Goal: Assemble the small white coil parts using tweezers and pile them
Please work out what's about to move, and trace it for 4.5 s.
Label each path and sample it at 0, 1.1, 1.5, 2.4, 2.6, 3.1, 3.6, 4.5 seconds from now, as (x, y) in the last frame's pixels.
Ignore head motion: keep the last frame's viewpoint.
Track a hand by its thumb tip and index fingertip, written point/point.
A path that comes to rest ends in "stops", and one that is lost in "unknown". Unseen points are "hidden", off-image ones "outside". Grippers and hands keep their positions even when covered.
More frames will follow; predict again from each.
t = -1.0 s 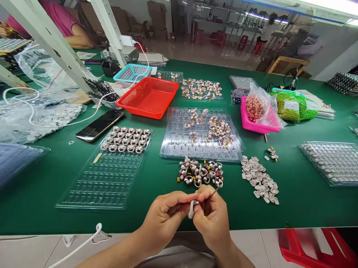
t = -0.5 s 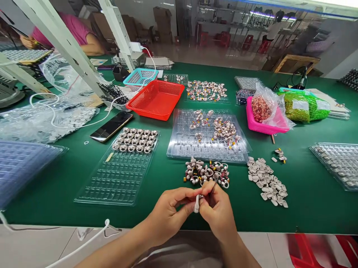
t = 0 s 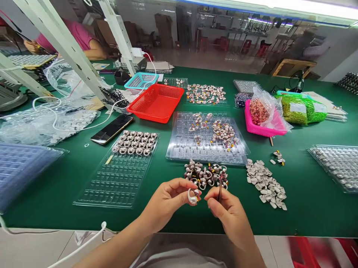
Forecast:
white C-shaped earbud part: (192, 197) (195, 202) (197, 204) (202, 204) (207, 203) (207, 208) stops
metal tweezers: (220, 191) (215, 197) (215, 197) hidden hidden hidden (223, 229) hidden
left hand: (197, 193)/(198, 190) (197, 198)/(193, 194) (200, 201)/(197, 197) (204, 205)/(209, 203) (205, 212)/(210, 202) (205, 209)/(212, 205) (204, 208)/(211, 202) (207, 210)/(209, 208)
right hand: (209, 199)/(205, 201) (202, 202)/(200, 204) (202, 202)/(201, 204) (207, 207)/(204, 206) (210, 207)/(208, 205) (210, 212)/(208, 212) stops

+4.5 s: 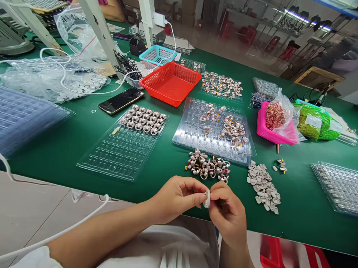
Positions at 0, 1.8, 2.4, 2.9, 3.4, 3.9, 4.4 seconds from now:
white C-shaped earbud part: (207, 199) (203, 191) (206, 189) (206, 182) (197, 181) (201, 185) (198, 182)
metal tweezers: hidden hidden (268, 212) (235, 197) (218, 191) (220, 191) hidden
small white cover piece: hidden hidden hidden (225, 192) (210, 181) (204, 188) (198, 203)
left hand: (211, 199)/(212, 198) (210, 191)/(208, 188) (211, 191)/(209, 188) (211, 181)/(213, 181) (202, 179)/(207, 177) (205, 184)/(202, 181) (202, 180)/(201, 179)

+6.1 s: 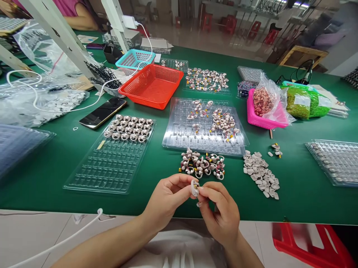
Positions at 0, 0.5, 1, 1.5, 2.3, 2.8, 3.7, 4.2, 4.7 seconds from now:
white C-shaped earbud part: (195, 188) (198, 193) (197, 196) (198, 196) (199, 197) (203, 197) (205, 192) (204, 190) (203, 190)
metal tweezers: hidden (221, 191) (218, 193) (219, 195) (217, 191) (217, 191) (220, 202) (215, 198) (213, 199)
small white cover piece: (199, 204) (206, 194) (201, 196) (201, 195) hidden hidden hidden hidden hidden
left hand: (199, 186)/(197, 184) (202, 190)/(201, 189) (198, 193)/(203, 189) (196, 194)/(205, 189) (195, 194)/(210, 186) (194, 197)/(212, 187) (206, 193)/(206, 187) (204, 191)/(206, 185) (204, 192)/(203, 185)
right hand: (203, 198)/(197, 192) (208, 196)/(210, 193) (203, 196)/(204, 194) (203, 195)/(203, 194) (204, 194)/(203, 193) (205, 193)/(202, 192) (203, 197)/(202, 187) stops

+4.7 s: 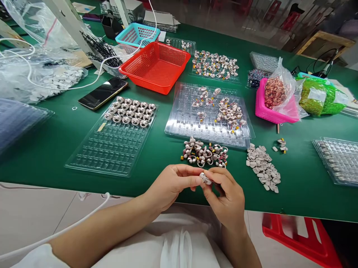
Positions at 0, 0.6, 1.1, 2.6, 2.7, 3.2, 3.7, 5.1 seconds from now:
white C-shaped earbud part: (205, 179) (203, 179) (204, 182) (199, 198) (197, 200) (205, 201) (212, 201) (211, 201)
metal tweezers: (215, 188) hidden hidden hidden (216, 199) (222, 198) (227, 197) (230, 200)
left hand: (207, 180)/(206, 174) (208, 182)/(206, 174) (208, 187)/(207, 178) (202, 199)/(200, 183) (202, 199)/(199, 183) (207, 200)/(200, 183) (212, 222)/(219, 184) (210, 215)/(214, 179)
right hand: (204, 183)/(203, 177) (206, 184)/(202, 176) (206, 187)/(204, 180) (202, 197)/(197, 194) (202, 198)/(196, 195) (199, 201)/(195, 193) (203, 198)/(199, 195) (204, 197)/(198, 194)

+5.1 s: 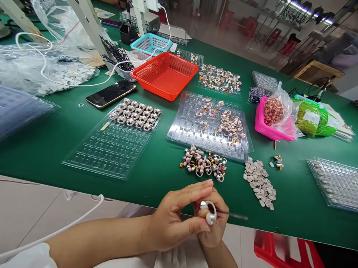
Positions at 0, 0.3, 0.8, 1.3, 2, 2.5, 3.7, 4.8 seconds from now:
white C-shaped earbud part: (210, 213) (212, 191) (208, 189) (207, 190) (207, 199) (209, 204) (208, 203) (206, 224)
metal tweezers: (228, 214) (214, 187) (201, 198) (200, 199) (202, 201) (215, 195) (214, 195) (222, 249)
left hand: (208, 228)/(215, 191) (207, 202)/(213, 182) (201, 197)/(208, 186) (199, 195)/(207, 190) (199, 203)/(212, 198) (198, 207)/(213, 198) (198, 203)/(209, 200) (201, 230)/(216, 200)
right hand: (202, 208)/(196, 205) (211, 189)/(201, 193) (207, 188)/(197, 193) (206, 188)/(195, 194) (207, 197)/(196, 202) (207, 206)/(195, 202) (204, 204)/(196, 200) (197, 213)/(196, 210)

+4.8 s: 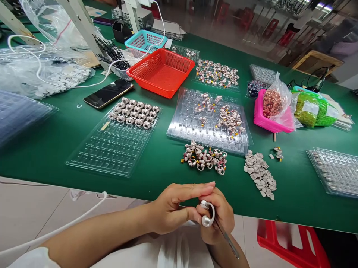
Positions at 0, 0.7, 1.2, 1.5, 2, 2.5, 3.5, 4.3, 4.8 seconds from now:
white C-shaped earbud part: (208, 214) (205, 212) (208, 191) (198, 182) (200, 182) (201, 208) (204, 187) (221, 198) (217, 184)
metal tweezers: (225, 236) (225, 231) (221, 181) (217, 185) (217, 185) (210, 208) (212, 187) (226, 192) (226, 197)
left hand: (204, 219)/(216, 190) (198, 215)/(213, 188) (200, 202)/(213, 185) (199, 191)/(199, 187) (198, 189)/(201, 185) (193, 211)/(201, 211) (196, 187)/(205, 186) (222, 205)/(218, 202) (221, 189)/(218, 192)
right hand: (199, 205)/(198, 201) (197, 204)/(196, 198) (204, 195)/(195, 199) (199, 187)/(197, 193) (203, 185)/(200, 179) (202, 213)/(197, 199) (203, 191)/(200, 182) (214, 205)/(221, 202) (221, 193)/(216, 191)

